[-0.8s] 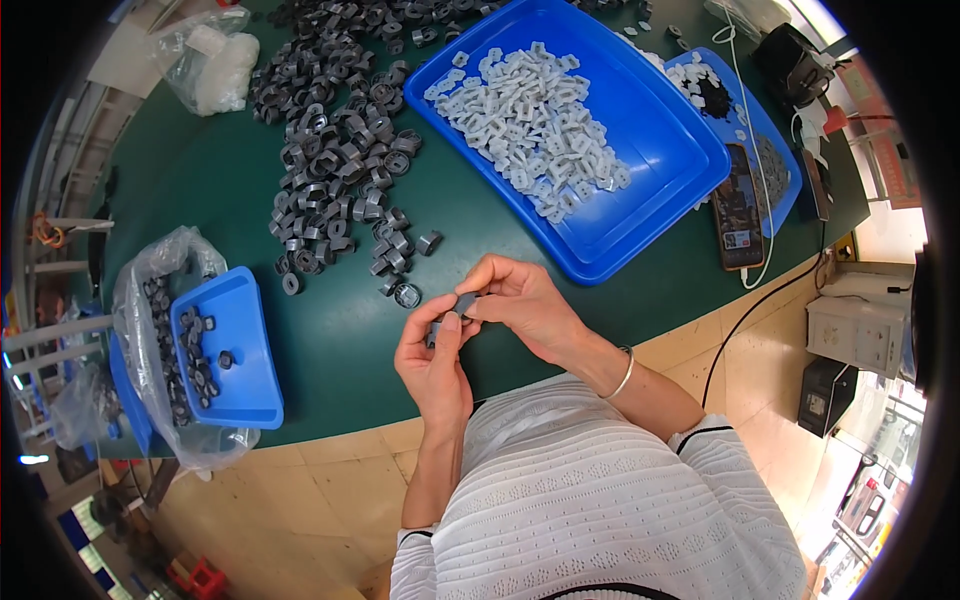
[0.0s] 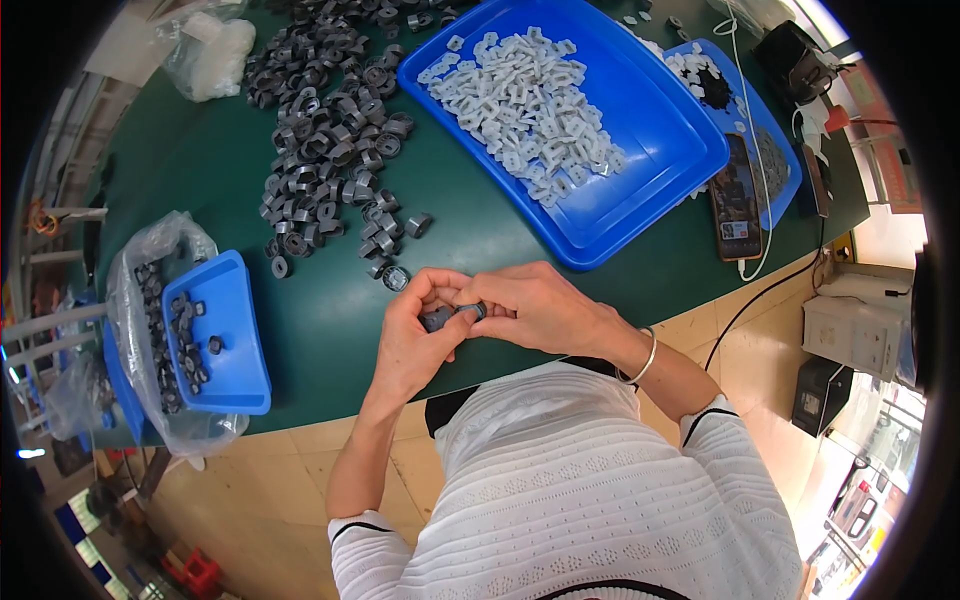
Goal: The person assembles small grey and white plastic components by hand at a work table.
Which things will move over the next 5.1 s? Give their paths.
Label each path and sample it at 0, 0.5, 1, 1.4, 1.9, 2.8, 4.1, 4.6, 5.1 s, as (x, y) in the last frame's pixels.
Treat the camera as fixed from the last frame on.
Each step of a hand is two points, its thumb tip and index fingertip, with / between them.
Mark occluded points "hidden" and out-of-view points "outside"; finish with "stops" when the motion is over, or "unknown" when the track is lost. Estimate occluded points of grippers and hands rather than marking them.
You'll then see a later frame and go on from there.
dark grey plastic ring housing: (435, 319) (432, 320) (454, 342) (445, 342) (243, 327) hidden hidden hidden hidden
dark grey round plastic piece: (471, 312) (472, 313) (462, 293) (450, 296) hidden hidden hidden hidden hidden
dark grey plastic ring housing: (394, 277) (394, 277) (394, 277) (394, 277) (394, 277) (393, 286) (468, 288) (463, 283) (461, 281)
small white plastic insert: hidden hidden hidden hidden hidden (553, 201) (488, 270) (467, 280) hidden
left hand: (470, 315)/(466, 287) (467, 312)/(467, 296) (448, 294)/(458, 290) (434, 292)/(448, 305) (253, 335)/(254, 338) (400, 298)/(385, 275) (459, 299)/(453, 266) (459, 300)/(448, 269) (460, 298)/(447, 271)
right hand: (477, 333)/(467, 308) (472, 334)/(467, 312) (471, 292)/(472, 299) (461, 300)/(457, 289) (496, 269)/(478, 234) (573, 217)/(557, 206) (498, 277)/(487, 264) (481, 284)/(481, 278) (472, 287)/(478, 285)

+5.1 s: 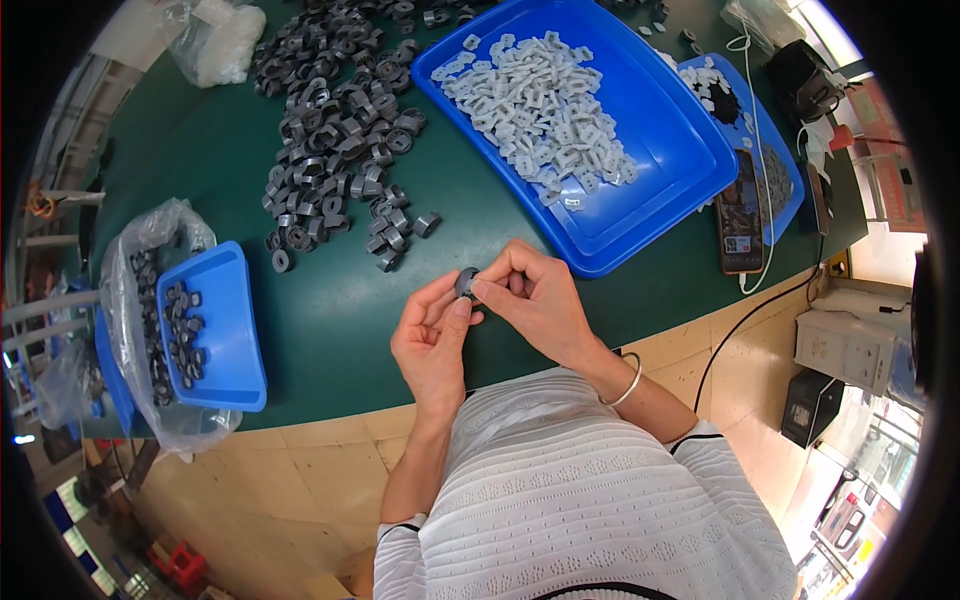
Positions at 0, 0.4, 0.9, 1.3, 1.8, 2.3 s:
dark grey plastic ring housing: (468, 283) (474, 283) (465, 286) (471, 292) (483, 306) (489, 315)
left hand: (465, 301)/(453, 272) (472, 299)/(457, 272) (462, 302)/(447, 273) (463, 304)/(455, 277) (475, 307)/(471, 276) (484, 312)/(482, 295)
right hand: (478, 290)/(484, 288) (476, 281)/(475, 267) (472, 283)/(470, 271) (479, 300)/(482, 281) (490, 326)/(476, 300) (492, 333)/(487, 311)

